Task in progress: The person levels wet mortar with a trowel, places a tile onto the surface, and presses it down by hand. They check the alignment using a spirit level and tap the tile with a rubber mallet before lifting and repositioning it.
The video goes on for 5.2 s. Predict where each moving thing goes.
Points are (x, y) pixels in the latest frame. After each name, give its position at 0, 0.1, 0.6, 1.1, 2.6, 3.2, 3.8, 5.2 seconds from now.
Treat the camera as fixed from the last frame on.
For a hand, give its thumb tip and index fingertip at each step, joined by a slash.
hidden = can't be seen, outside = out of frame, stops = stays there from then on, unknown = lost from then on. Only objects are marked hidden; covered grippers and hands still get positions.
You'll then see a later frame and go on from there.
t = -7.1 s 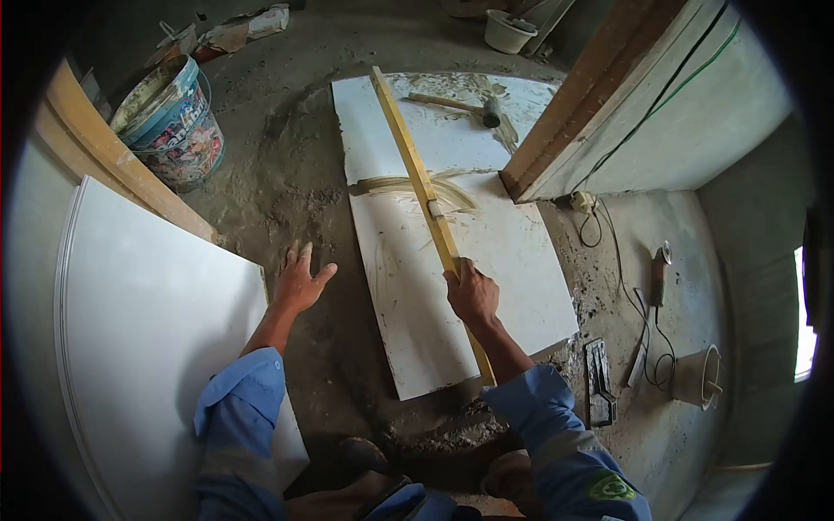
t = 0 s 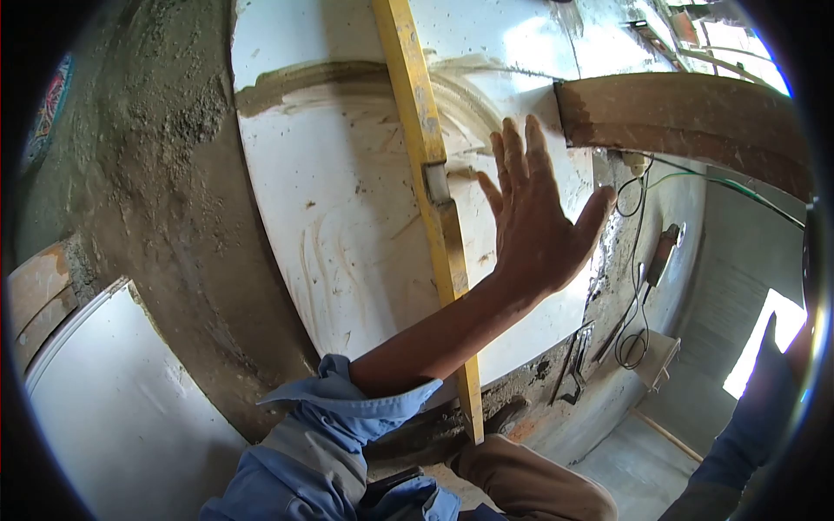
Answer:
rubber mallet with wooden handle: hidden hidden hidden hidden outside outside outside (615, 273)

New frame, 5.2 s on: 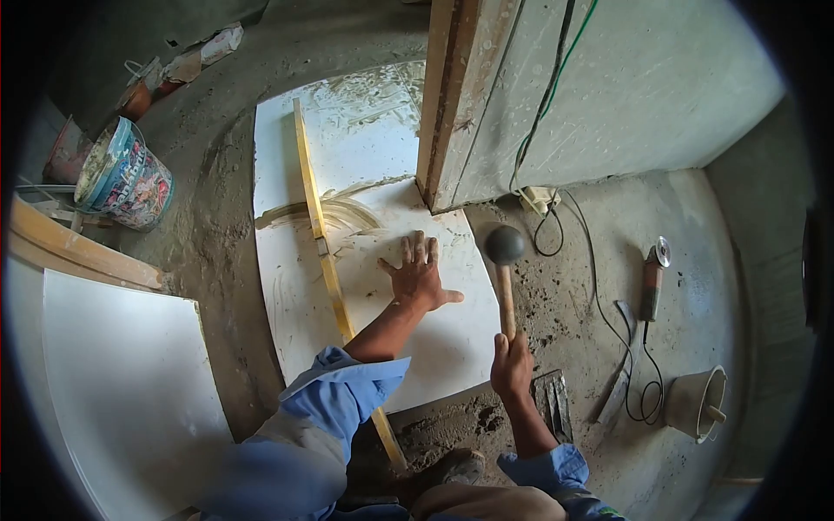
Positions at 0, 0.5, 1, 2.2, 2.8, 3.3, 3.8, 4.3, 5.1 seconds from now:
rubber mallet with wooden handle: (506, 293) (536, 357) (534, 419) (481, 417) (490, 408) (481, 440) (479, 391) (490, 404) (502, 400)
right hand: (496, 338)/(507, 344) (521, 389)/(520, 396) (512, 432)/(509, 433) (482, 445)/(489, 444) (489, 437)/(493, 437) (473, 450)/(481, 447) (486, 431)/(487, 435) (483, 437)/(485, 408) (497, 428)/(497, 429)

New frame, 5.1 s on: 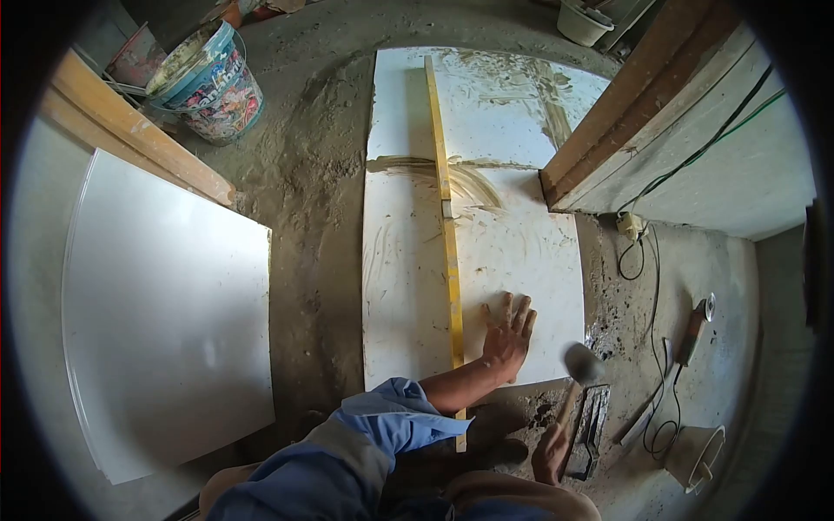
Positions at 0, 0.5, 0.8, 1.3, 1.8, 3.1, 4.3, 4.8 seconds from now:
rubber mallet with wooden handle: (569, 399) (591, 385) (642, 395) (604, 346) (603, 340) (594, 350) (622, 284) (589, 271)
left hand: (509, 378)/(530, 310) (509, 379)/(532, 310) (531, 354)/(538, 282) (535, 340)/(539, 266) (535, 340)/(539, 266) (534, 340)/(539, 265) (525, 309)/(536, 234) unknown
right hand: (559, 424)/(553, 426) (573, 415)/(564, 421) (612, 409)/(591, 404) (580, 370)/(576, 376) (580, 369)/(577, 375) (577, 370)/(575, 376) (612, 325)/(605, 328) (586, 316)/(591, 324)

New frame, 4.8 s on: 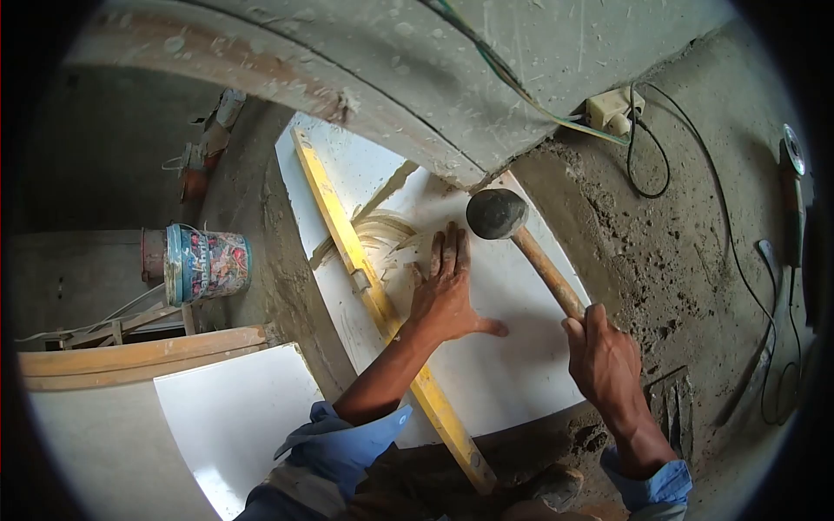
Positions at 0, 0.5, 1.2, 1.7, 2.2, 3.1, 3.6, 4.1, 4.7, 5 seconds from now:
yellow spirit level: (361, 280) (361, 280) (361, 280) (361, 280) (361, 280) (361, 280) (360, 281) (335, 248) (322, 242) (324, 237)
rubber mallet with wooden handle: (540, 262) (541, 276) (630, 295) (527, 260) (526, 258) (509, 252) (455, 276) stops
right hand: (571, 326)/(592, 329) (573, 341)/(590, 339) (640, 361)/(631, 367) (561, 323)/(575, 325) (550, 314)/(564, 319) (523, 303)/(537, 262) (402, 352)/(413, 331) (375, 316)/(387, 296) (362, 309)/(381, 292) (366, 305)/(386, 287)

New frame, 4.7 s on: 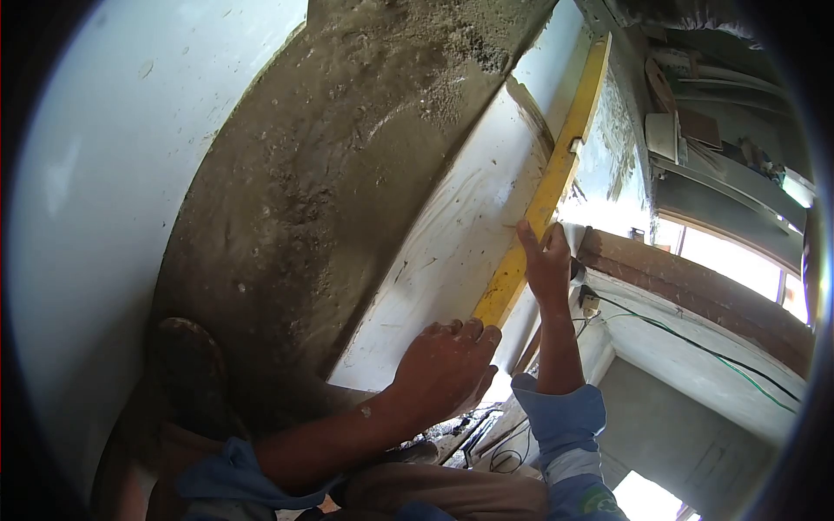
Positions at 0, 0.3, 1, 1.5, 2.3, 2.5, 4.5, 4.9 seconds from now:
yellow spirit level: (573, 147) (574, 148) (574, 148) (572, 153) (571, 167) stops
left hand: (489, 368)/(487, 335) (497, 385)/(497, 355) (489, 447)/(494, 430) (488, 444)/(497, 423) (531, 256)/(534, 230) (572, 156)/(575, 138) unknown
right hand: (521, 222)/(531, 233) (521, 223)/(531, 233) (523, 228)/(531, 240) (515, 248)/(523, 243) (749, 321)/(766, 340) (739, 321)/(752, 333) unknown

